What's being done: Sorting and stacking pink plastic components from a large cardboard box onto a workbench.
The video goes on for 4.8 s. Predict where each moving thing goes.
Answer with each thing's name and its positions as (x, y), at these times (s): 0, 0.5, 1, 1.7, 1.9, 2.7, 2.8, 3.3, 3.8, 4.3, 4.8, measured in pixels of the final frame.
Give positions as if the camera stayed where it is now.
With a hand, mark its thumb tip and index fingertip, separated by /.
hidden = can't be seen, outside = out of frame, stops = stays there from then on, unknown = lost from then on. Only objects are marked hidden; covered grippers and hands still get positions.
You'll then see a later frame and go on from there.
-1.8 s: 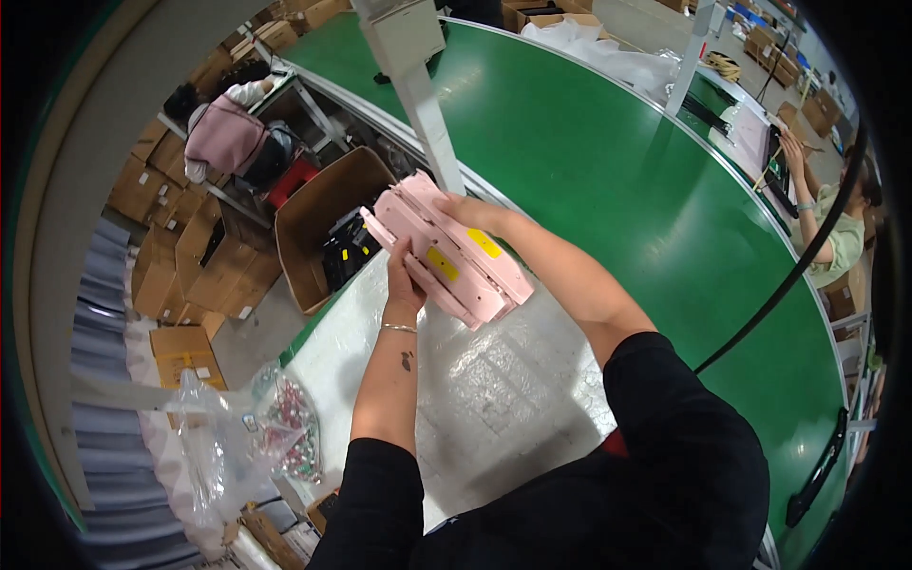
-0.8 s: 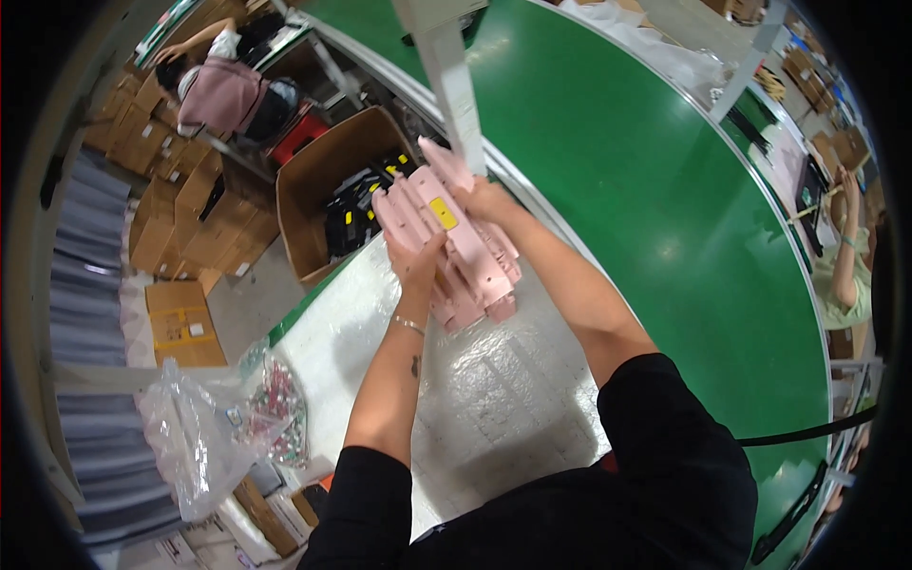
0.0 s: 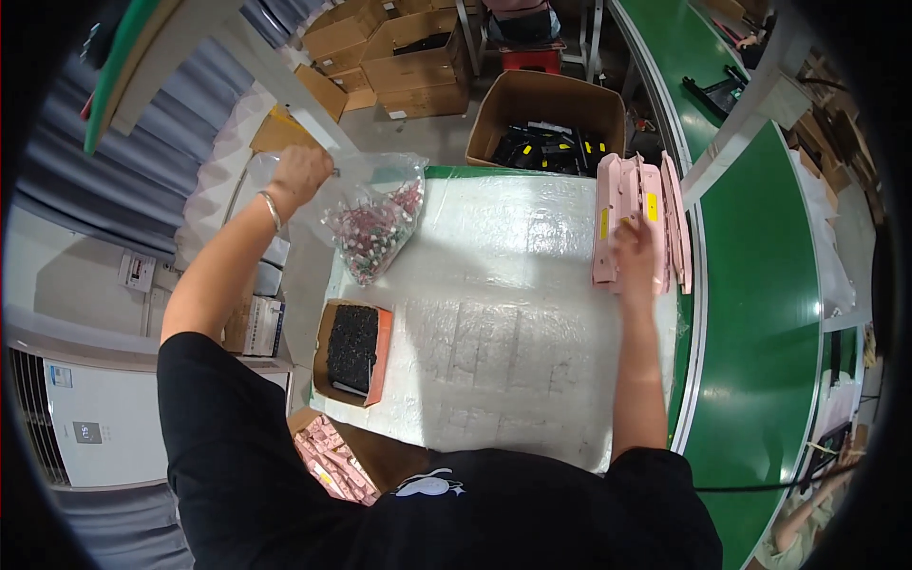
clear plastic bag of wired components: (359, 211) (522, 491) (521, 536) hidden hidden hidden hidden hidden hidden hidden hidden
left hand: (317, 175)/(322, 165) (290, 564)/outside (410, 521)/(436, 518) (386, 509)/(399, 492) (380, 494)/(386, 478) (398, 496)/(400, 495) (404, 490)/(406, 487) (411, 454)/(397, 454) (418, 455)/(402, 455) (416, 451)/(394, 450) (409, 455)/(399, 451)
right hand: (620, 232)/(639, 211) (417, 459)/(449, 451) (523, 533)/(533, 532) (566, 495)/(564, 495) (488, 470)/(489, 469) (402, 454)/(406, 453) (381, 459)/(386, 459) (376, 413)/(360, 410) (364, 423)/(351, 413) (374, 442)/(348, 427) (365, 430)/(340, 414)

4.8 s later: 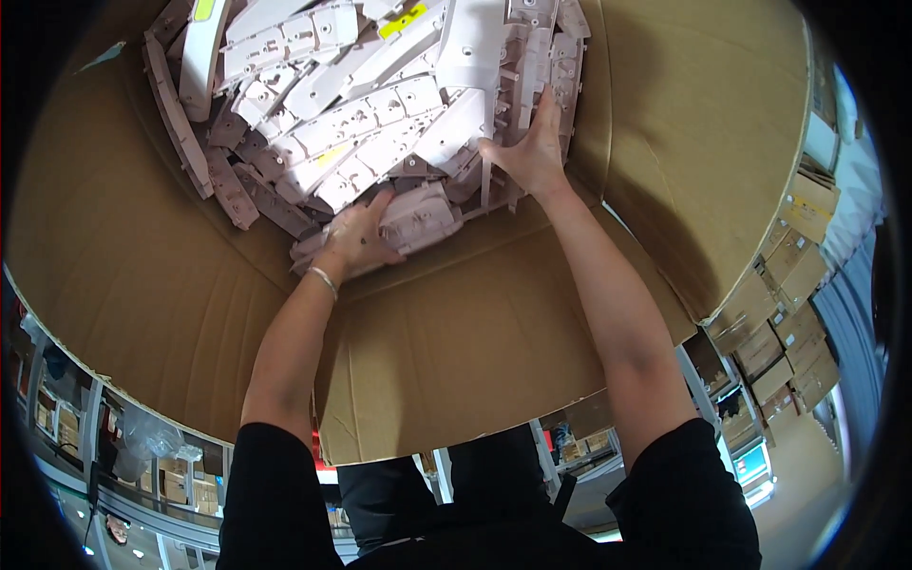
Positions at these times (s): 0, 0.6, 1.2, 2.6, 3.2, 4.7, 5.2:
bundle of pink plastic parts: (396, 228) (360, 222) (481, 174) (459, 70) (467, 60) (605, 551) (601, 494)
left hand: (398, 257)/(389, 193) (349, 216)/(367, 187) (472, 158)/(456, 116) (437, 26)/(422, 25) (453, 18)/(451, 28) (625, 546)/(617, 530) (617, 485)/(622, 472)
right hand: (481, 145)/(549, 86) (506, 213)/(501, 196) (507, 187)/(503, 130) (536, 82)/(492, 71) (489, 51)/(519, 51) (613, 553)/(614, 531) (610, 496)/(597, 497)

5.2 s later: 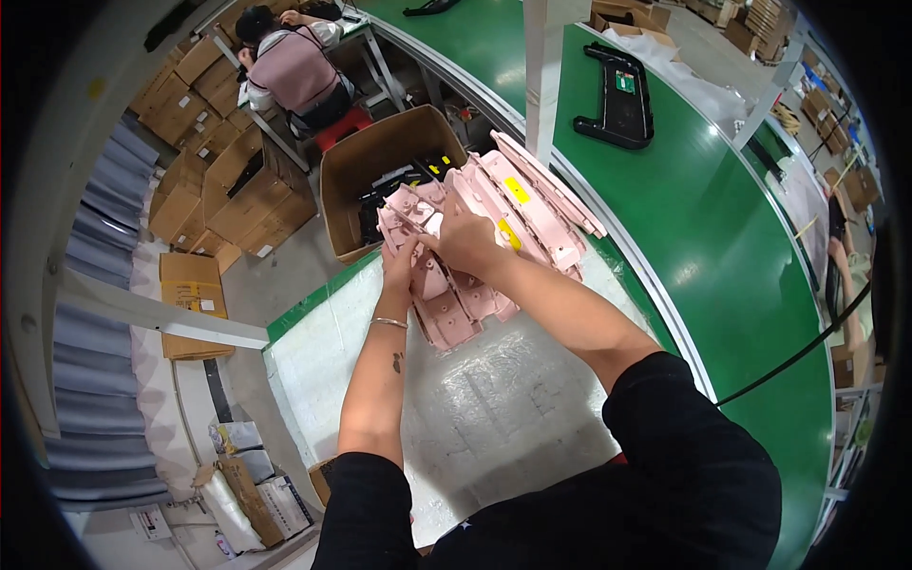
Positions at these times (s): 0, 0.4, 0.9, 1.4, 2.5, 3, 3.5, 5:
left hand: (415, 235)/(405, 233) (434, 247)/(386, 239) (432, 268)/(403, 240) (426, 268)/(390, 246) unknown
right hand: (429, 236)/(460, 201) (448, 224)/(480, 190) (446, 239)/(472, 208) (450, 252)/(475, 211) unknown

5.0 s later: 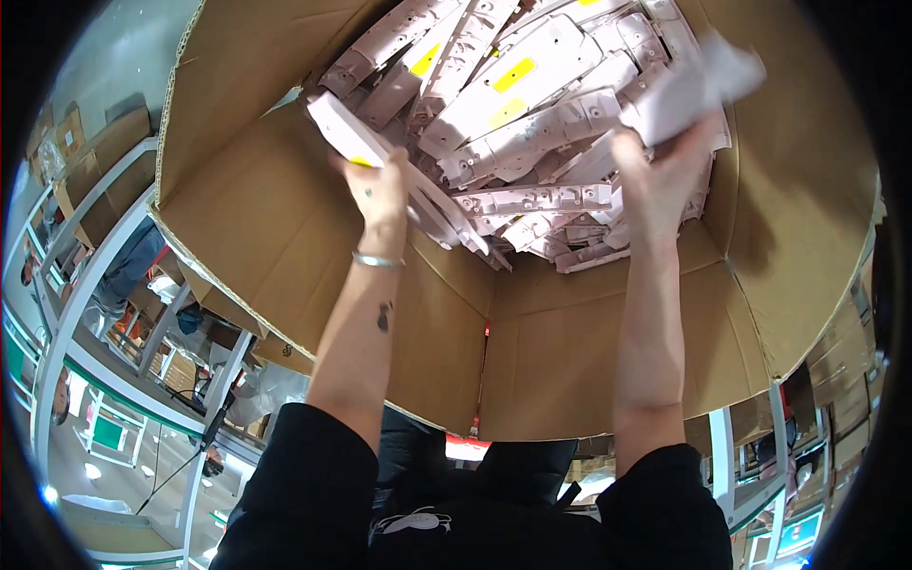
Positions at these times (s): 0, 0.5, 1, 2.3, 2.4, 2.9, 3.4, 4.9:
bundle of pink plastic parts: (399, 178) (420, 213) (391, 189) (507, 116) (503, 110) (508, 134) (454, 82) (420, 75)
left hand: (397, 151)/(355, 145) (420, 209)/(419, 194) (389, 186)/(394, 179) (513, 111)/(480, 57) (514, 107)/(484, 58) (498, 147)/(493, 101) (438, 102)/(436, 60) (405, 65)/(405, 39)
right hand: (602, 124)/(651, 77) (414, 198)/(425, 188) (390, 175)/(393, 175) (516, 121)/(534, 123) (519, 119)/(532, 121) (509, 134)/(507, 129) (454, 81)/(479, 61) (446, 80)/(434, 72)

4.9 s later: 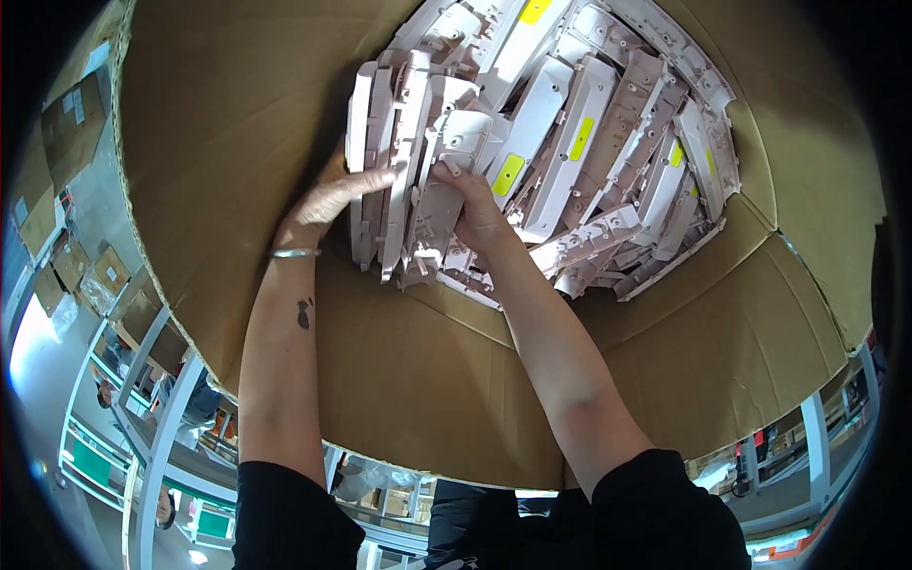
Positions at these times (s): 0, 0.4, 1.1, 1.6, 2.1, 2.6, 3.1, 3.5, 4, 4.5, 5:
bundle of pink plastic parts: (413, 168) (475, 254) hidden hidden (811, 471) (811, 484) (818, 472) (823, 453) (818, 462) (816, 472) (812, 502)
left hand: (393, 169)/(385, 133) (416, 281)/(422, 216) unknown
right hand: (439, 167)/(427, 158) (549, 256)/(509, 226) unknown

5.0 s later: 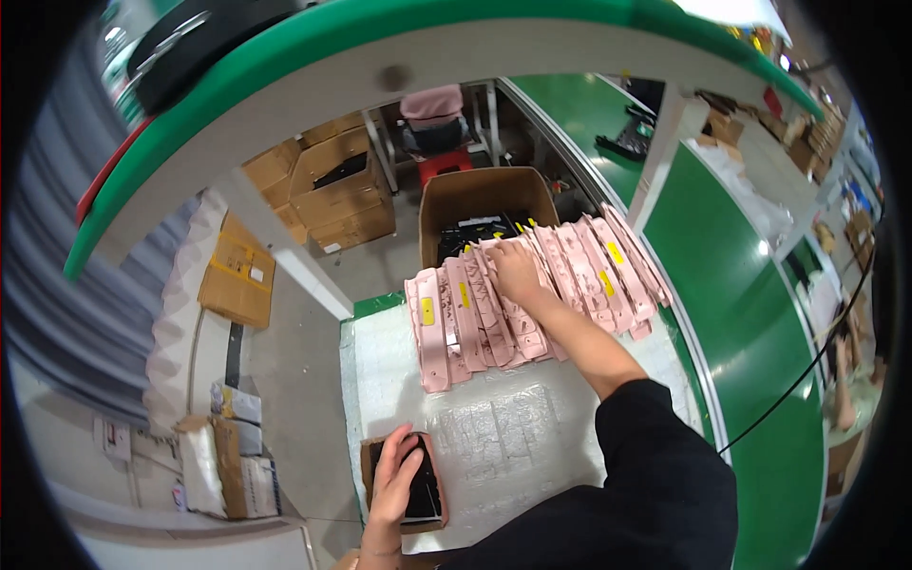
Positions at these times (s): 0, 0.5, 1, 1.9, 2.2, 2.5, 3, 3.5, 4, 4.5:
small bunch of pink plastic parts: hidden hidden outside (385, 559) (372, 569) (362, 563) outside outside outside (381, 547)
left hand: (417, 455)/(409, 427) outside outside outside outside outside outside outside outside outside
right hand: (495, 272)/(489, 257) outside outside (402, 547)/(386, 544) (393, 564)/(376, 555) (367, 565)/(354, 562) outside/(355, 568) outside/(360, 558) outside/(397, 549) (394, 538)/(376, 528)

